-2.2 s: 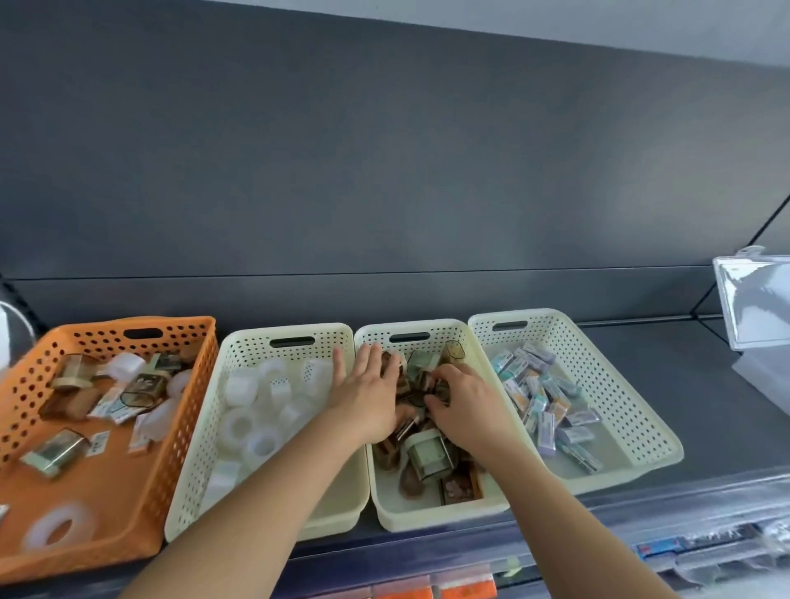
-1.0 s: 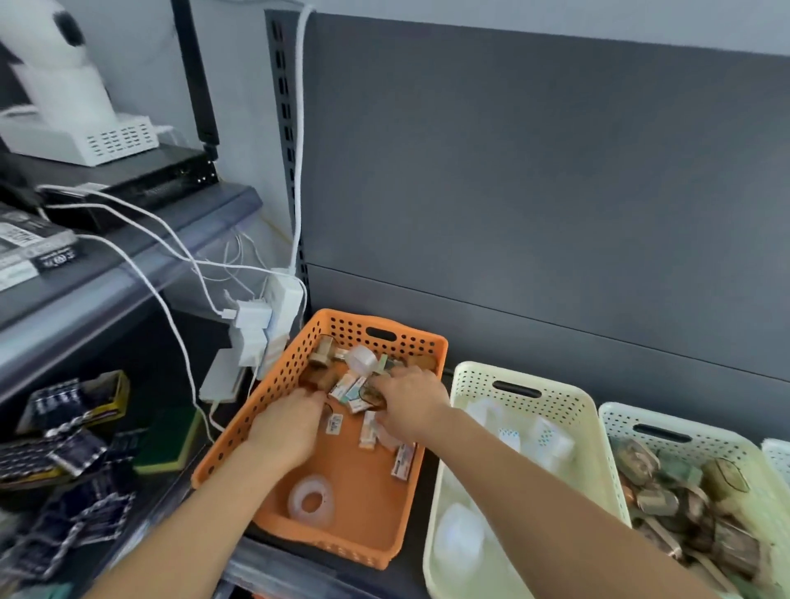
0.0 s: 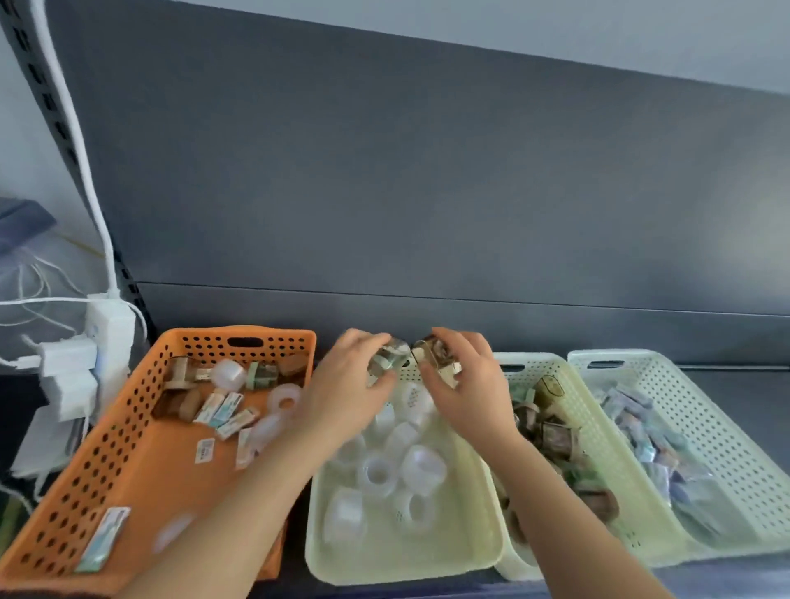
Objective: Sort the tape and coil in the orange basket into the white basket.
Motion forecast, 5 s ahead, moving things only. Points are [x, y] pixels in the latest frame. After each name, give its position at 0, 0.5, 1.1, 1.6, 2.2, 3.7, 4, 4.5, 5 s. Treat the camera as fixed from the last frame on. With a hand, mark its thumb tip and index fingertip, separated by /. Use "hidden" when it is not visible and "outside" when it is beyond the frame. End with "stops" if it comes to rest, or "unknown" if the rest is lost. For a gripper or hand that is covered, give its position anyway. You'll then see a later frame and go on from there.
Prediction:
green translucent sharpener handful: [388, 358] [514, 426] hidden hidden hidden hidden hidden hidden hidden
brown translucent sharpener handful: [437, 358] [554, 425] hidden hidden hidden hidden hidden hidden hidden
frosted tape rolls: [274, 420] [274, 420] [274, 420] [268, 437] [251, 408] hidden hidden hidden hidden
handful of small sleeved erasers: [237, 422] [237, 422] [237, 422] [237, 422] [237, 422] [240, 424] [245, 426] [220, 391] [422, 370]
handful of orange and purple erasers: [244, 450] [244, 450] [244, 450] [244, 450] [244, 450] [271, 473] [267, 463] [250, 386] [477, 372]
left hand: [393, 365]/[391, 331] [528, 441]/[511, 418] [369, 391]/[376, 377] [217, 446]/[238, 422] [246, 418]/[242, 413] [233, 444]/[249, 404] [239, 441]/[245, 431] [230, 391]/[235, 370] [428, 374]/[440, 358]
right hand: [421, 363]/[432, 329] [547, 433]/[549, 392] [419, 396]/[417, 372] [284, 415]/[276, 409] [272, 392]/[272, 398] [279, 449]/[283, 444] [288, 446]/[288, 435] [251, 395]/[254, 373] [464, 371]/[463, 355]

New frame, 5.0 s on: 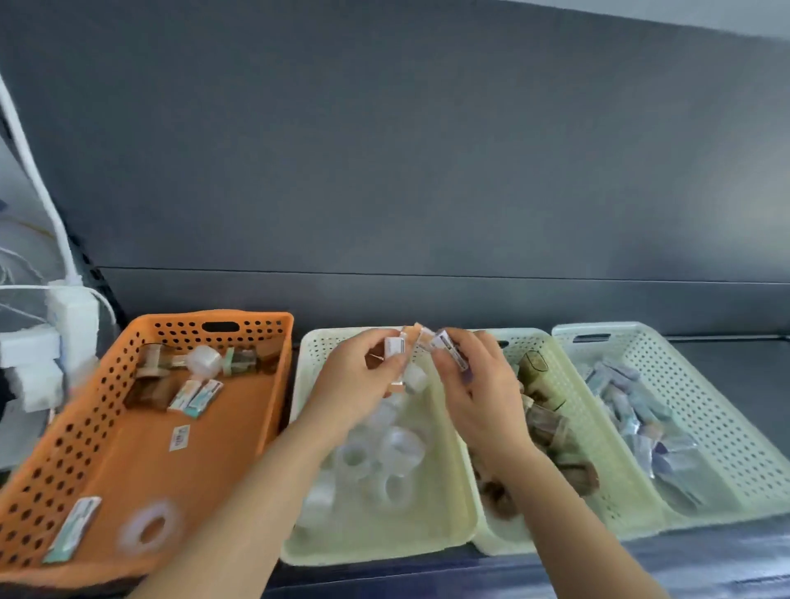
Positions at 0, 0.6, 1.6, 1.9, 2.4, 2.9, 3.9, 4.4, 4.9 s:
handful of small sleeved erasers: [395, 348] [661, 386] hidden hidden hidden hidden hidden hidden hidden
handful of orange and purple erasers: [447, 348] [704, 387] hidden hidden hidden hidden hidden hidden hidden
dark brown sharpeners: [151, 393] [151, 393] [151, 393] [151, 393] [166, 393] [183, 392] [503, 413] hidden hidden
brown-capped sharpener: [269, 354] hidden hidden hidden hidden [236, 352] [547, 397] hidden hidden
left hand: [403, 353]/[413, 335] [645, 392]/[654, 367] [410, 370]/[406, 356] [249, 387]/[250, 376] [164, 406]/[183, 371] [186, 390]/[181, 353] [515, 416]/[505, 370] [501, 424]/[488, 378] [284, 413]/[281, 401]
right hand: [438, 348]/[438, 331] [674, 393]/[667, 379] [471, 369]/[458, 341] [305, 381]/[296, 364] [248, 358]/[241, 348] [239, 357]/[237, 345] [553, 400]/[532, 381] [524, 393]/[499, 373] [331, 402]/[321, 388]

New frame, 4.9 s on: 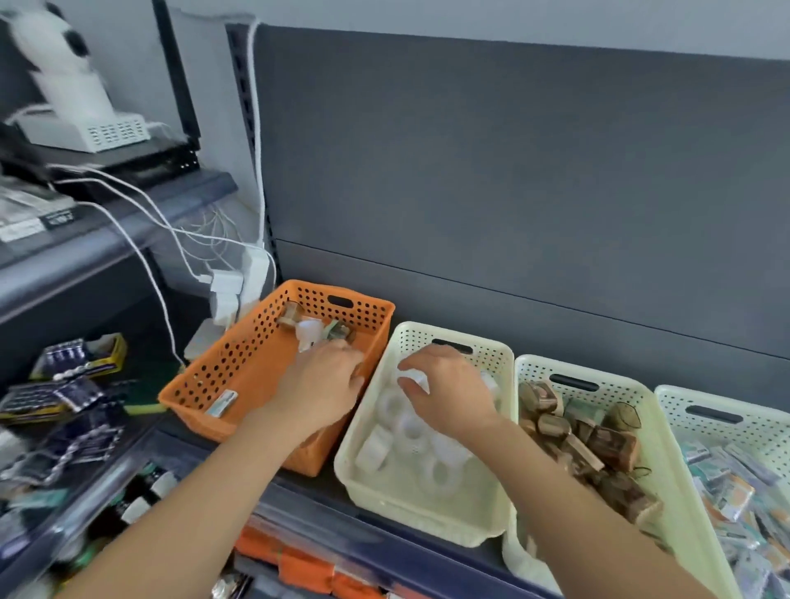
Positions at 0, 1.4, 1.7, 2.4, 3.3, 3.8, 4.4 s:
wide clear tape ring: hidden [269, 422] [327, 347] [411, 434] hidden hidden hidden
small clear tape roll: [309, 331] [328, 334] [389, 345] [444, 434] hidden hidden hidden
tan-capped sharpener: [290, 314] [290, 314] [290, 314] [290, 314] hidden hidden [421, 343]
green-capped sharpener: [337, 331] [337, 331] [337, 331] [337, 331] [339, 330] [335, 346] [449, 355]
left hand: [364, 371]/[364, 363] [291, 414]/[285, 406] [346, 355]/[349, 346] [425, 426]/[436, 400] [283, 322]/[305, 293] [295, 331]/[299, 326] [411, 348]/[418, 329]
right hand: [401, 374]/[397, 362] [326, 334]/[326, 321] [387, 351]/[390, 340] [438, 443]/[438, 438] [346, 333]/[346, 329] [335, 345]/[326, 332] [440, 354]/[445, 343]

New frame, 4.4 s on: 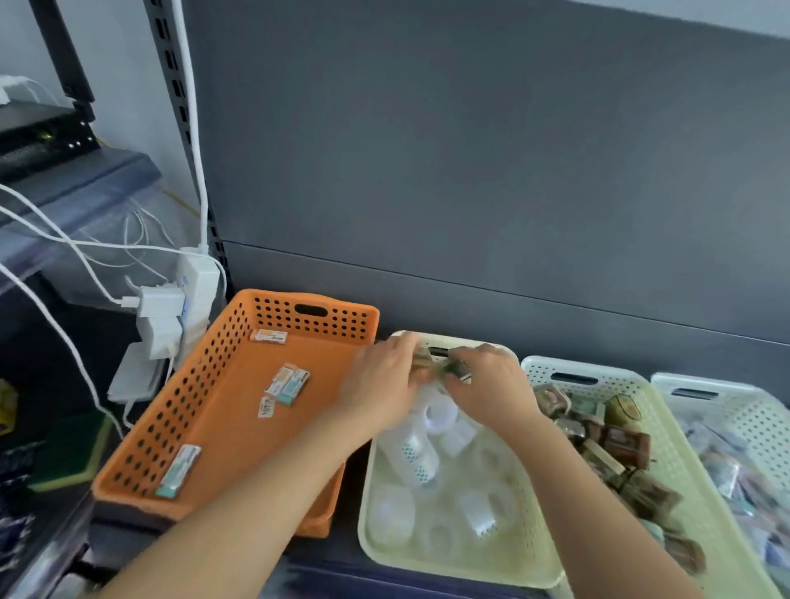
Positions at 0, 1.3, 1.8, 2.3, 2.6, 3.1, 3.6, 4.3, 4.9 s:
green-capped sharpener: [454, 367] [451, 394] stops
teal and white sleeved erasers: [179, 471] hidden [266, 354] [276, 361] [282, 365] [280, 377] [289, 388] [485, 401] [779, 441]
pair of teal and orange erasers: [288, 383] [281, 394] [307, 387] [314, 384] [312, 385] [315, 348] [331, 367] [533, 397] [784, 451]
left hand: [416, 367]/[419, 343] [202, 438]/[216, 434] [252, 362]/[274, 341] [267, 352]/[275, 330] [267, 368]/[273, 357] [278, 355]/[282, 353] [279, 391]/[283, 380] [487, 375]/[500, 360] [776, 444]/[785, 438]
right hand: [448, 370]/[447, 353] [296, 391]/[274, 381] [312, 382]/[310, 373] [321, 379]/[318, 373] [318, 379]/[315, 371] [309, 348]/[310, 328] [323, 370]/[324, 342] [532, 410]/[530, 378] [786, 465]/outside

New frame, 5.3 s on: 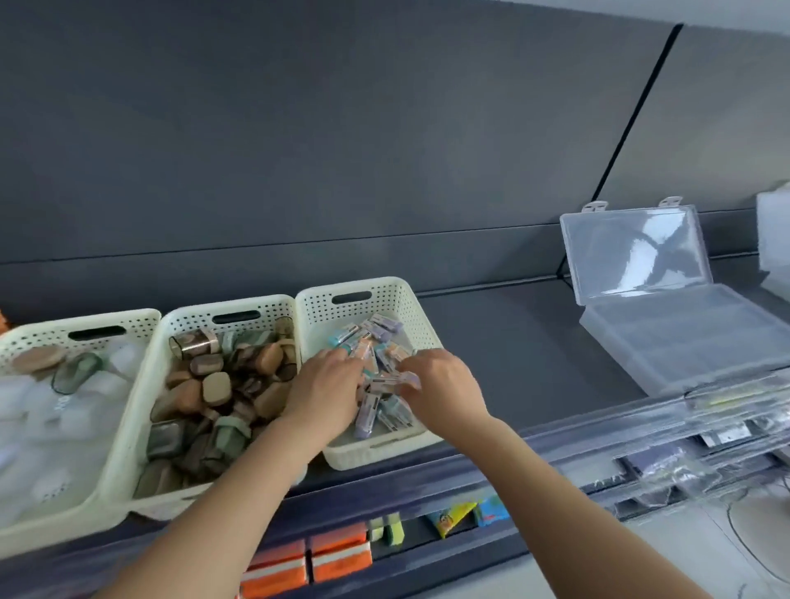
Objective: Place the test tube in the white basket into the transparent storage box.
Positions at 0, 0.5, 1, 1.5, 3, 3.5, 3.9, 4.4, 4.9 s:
white perforated basket of erasers: [368, 368] [374, 370] [412, 362] [494, 348] [597, 313] stops
orange sleeved eraser: hidden hidden hidden hidden [531, 313] [611, 269] [622, 306] [615, 315] [627, 313]
orange sleeved eraser: hidden hidden hidden hidden hidden [633, 277] [639, 300] [632, 313] [632, 312]
left hand: [349, 378]/[371, 353] [334, 382]/[343, 343] [365, 366]/[341, 319] [440, 337]/[430, 304] [528, 315]/[521, 309] [601, 269]/[602, 257] [617, 288]/[617, 287] [603, 297]/[603, 303] [622, 298]/[605, 290]
right hand: [397, 384]/[394, 365] [444, 375]/[431, 339] [488, 360]/[471, 336] [549, 345]/[545, 323] [575, 330]/[560, 327] [631, 276]/[633, 275] [637, 285]/[630, 292] [628, 298]/[621, 302] [625, 297]/[616, 289]

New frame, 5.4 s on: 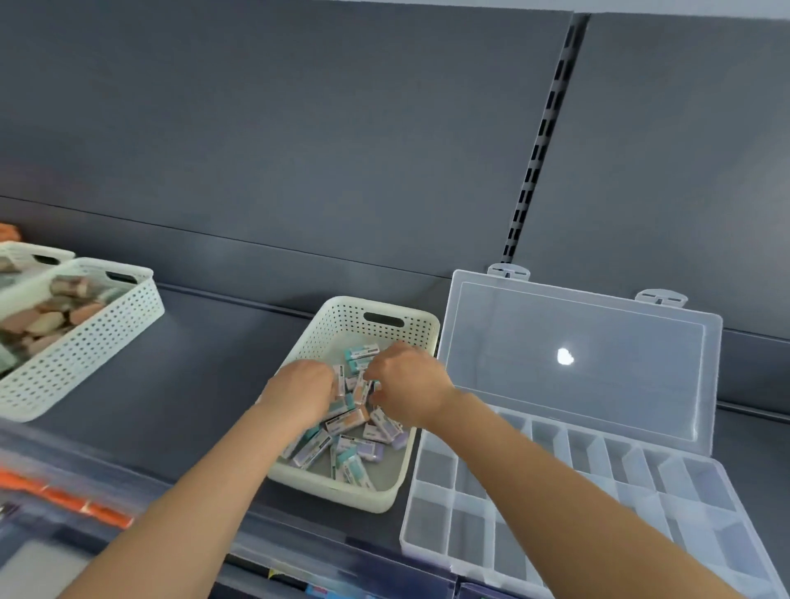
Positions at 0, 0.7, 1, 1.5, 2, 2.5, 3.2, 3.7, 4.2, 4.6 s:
orange sleeved eraser: [337, 380] [331, 359] [379, 352] [491, 351] [532, 413] [520, 437] [515, 436] hidden hidden hidden
orange sleeved eraser: [364, 389] [363, 350] [429, 334] [537, 390] [556, 442] [555, 450] [553, 449] [555, 439] stops
orange sleeved eraser: hidden hidden hidden hidden hidden hidden hidden hidden [357, 417] [364, 360]
orange sleeved eraser: hidden hidden hidden hidden hidden hidden hidden hidden [370, 376] [402, 359]
left hand: [302, 391]/[319, 398] [341, 361]/[344, 353] [376, 347]/[401, 334] [501, 360]/[510, 354] [536, 403]/[545, 400] [524, 414]/[527, 418] [528, 419]/[531, 404] [390, 370]/[401, 365] [355, 422]/[366, 412] [380, 372]/[380, 354]
right hand: [375, 386]/[367, 376] [384, 357]/[368, 348] [430, 334]/[436, 338] [542, 372]/[536, 373] [557, 426]/[554, 424] [555, 432]/[548, 429] [545, 428]/[545, 413] [436, 391]/[431, 378] [400, 390]/[398, 383] [397, 362]/[393, 356]

